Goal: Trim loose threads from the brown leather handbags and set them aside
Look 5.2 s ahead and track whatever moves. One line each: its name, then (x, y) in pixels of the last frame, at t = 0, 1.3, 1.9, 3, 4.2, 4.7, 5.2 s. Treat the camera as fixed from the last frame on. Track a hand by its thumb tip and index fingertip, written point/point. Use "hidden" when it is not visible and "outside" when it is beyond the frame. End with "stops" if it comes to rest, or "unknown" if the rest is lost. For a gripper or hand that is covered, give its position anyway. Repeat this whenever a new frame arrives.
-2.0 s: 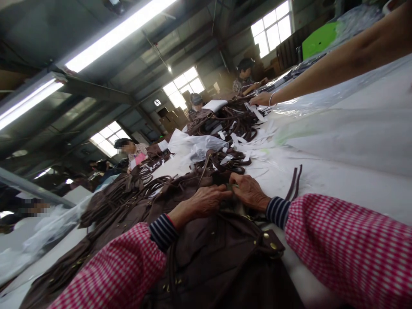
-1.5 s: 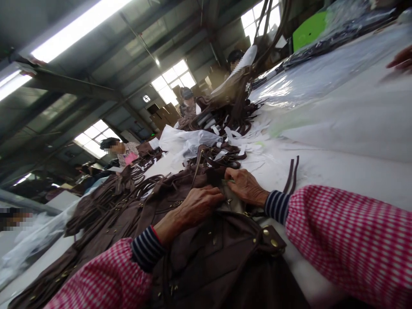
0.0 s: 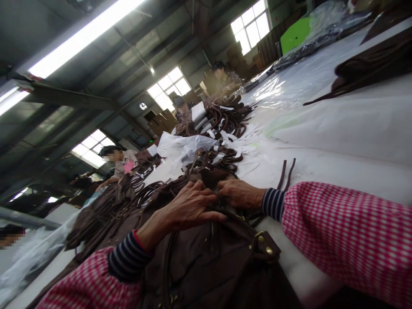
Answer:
brown leather handbag: (203, 256) (201, 256) (200, 260) (205, 238) (210, 233) stops
left hand: (222, 219)/(216, 208) (204, 214)/(211, 213) (215, 215)/(207, 213) (216, 201)/(219, 197) (216, 188)/(218, 190) stops
right hand: (226, 200)/(222, 202) (232, 205)/(226, 206) (227, 202)/(224, 201) (226, 196)/(223, 196) (277, 148)/(278, 152) (261, 150)/(265, 153) (252, 122)/(258, 122)

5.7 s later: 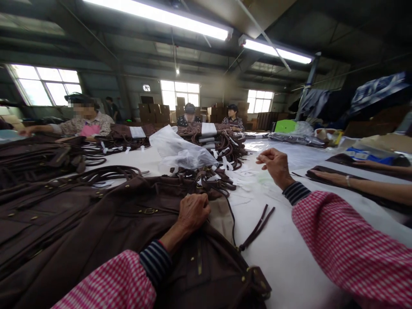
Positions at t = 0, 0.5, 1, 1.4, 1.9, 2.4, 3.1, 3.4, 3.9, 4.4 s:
brown leather handbag: (182, 253) (183, 251) (182, 251) (183, 252) (184, 251) (183, 251) (184, 254) (184, 253) (180, 247) (179, 243)
right hand: (259, 156)/(263, 157) (264, 155)/(268, 155) (258, 162)/(262, 162) (263, 154)/(266, 154) (258, 145)/(261, 146) (261, 135)/(263, 136) (269, 116)/(272, 118) (268, 113)/(271, 115) (227, 169)/(225, 171) (221, 165)/(220, 166)

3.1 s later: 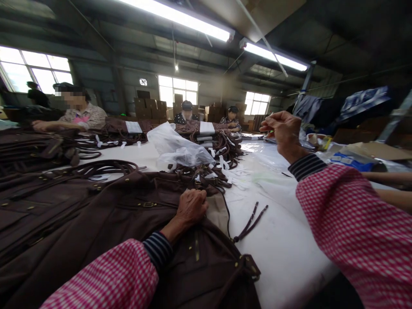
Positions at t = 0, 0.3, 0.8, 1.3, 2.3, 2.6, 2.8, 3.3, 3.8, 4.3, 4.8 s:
brown leather handbag: (180, 245) (181, 245) (177, 239) (176, 236) (181, 257) (182, 259) (180, 260) (183, 260) (180, 254) stops
coiled brown leather strap: hidden hidden (219, 172) (216, 168) (228, 220) (230, 222) (230, 225) (227, 223) stops
right hand: (266, 119)/(269, 121) (266, 116)/(268, 118) (224, 168)/(222, 169) (218, 164)/(217, 164) (224, 206)/(225, 207) (236, 208)/(238, 210) (233, 218)/(234, 221) (220, 218)/(215, 214) (219, 211)/(219, 214) (223, 215)/(214, 211) (225, 215)/(215, 211)

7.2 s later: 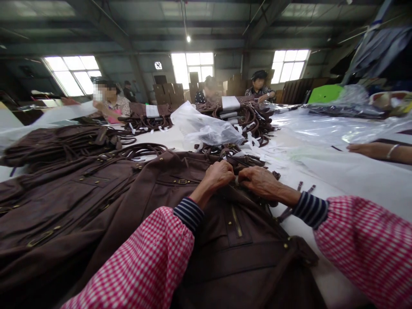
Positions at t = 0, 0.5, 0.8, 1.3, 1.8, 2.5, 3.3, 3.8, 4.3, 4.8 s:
coiled brown leather strap: (252, 191) (253, 189) (252, 187) (257, 190) (264, 194) (256, 199) (252, 187) (253, 189) stops
left hand: (231, 178)/(233, 179) (232, 179)/(234, 175) (234, 173)/(229, 169) (238, 179)/(240, 178) (240, 182)/(240, 182) (242, 185)/(240, 187) (243, 169)/(240, 174) (243, 175)/(242, 178) (243, 176)/(240, 179) (240, 179)/(240, 181)
right hand: (244, 182)/(241, 184) (243, 179)/(237, 179) (237, 178)/(234, 179) (241, 176)/(241, 178) (266, 203)/(263, 204) (254, 202)/(256, 208) (243, 167)/(244, 171) (242, 169)/(245, 175) (242, 172)/(245, 178) (240, 175)/(244, 181)

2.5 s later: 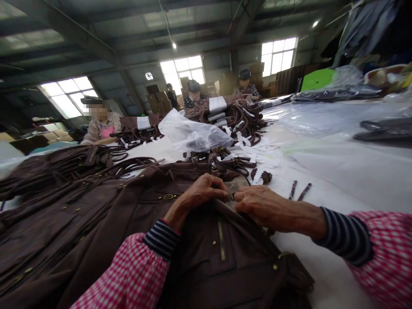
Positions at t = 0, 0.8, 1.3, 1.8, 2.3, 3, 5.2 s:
brown leather handbag: (203, 243) (207, 241) (209, 242) (208, 243) (207, 242) (205, 252) (212, 217)
coiled brown leather strap: (247, 209) (240, 197) (242, 199) (243, 198) (243, 199) (248, 202) hidden
left hand: (230, 196)/(228, 197) (228, 179)/(228, 182) (230, 184)/(230, 186) (229, 186)/(228, 188) (229, 187)/(230, 189) (213, 201)/(219, 209) (222, 149)/(220, 160)
right hand: (245, 214)/(247, 220) (228, 176)/(231, 179) (228, 178)/(233, 183) (229, 181)/(234, 185) (227, 184)/(233, 190) (266, 191)/(253, 192) (234, 164)/(235, 161)

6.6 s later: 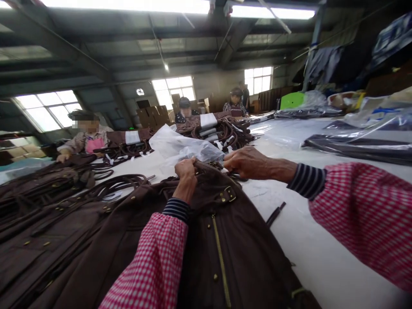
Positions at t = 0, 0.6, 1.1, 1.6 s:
brown leather handbag: (206, 240) (208, 247) (210, 287) (206, 291)
left hand: (196, 157)/(194, 161) (199, 160)/(196, 162) (258, 219)/(264, 213) (265, 226)/(267, 217)
right hand: (239, 169)/(235, 174) (272, 203)/(273, 212) (278, 209)/(274, 217) (295, 214)/(290, 219)

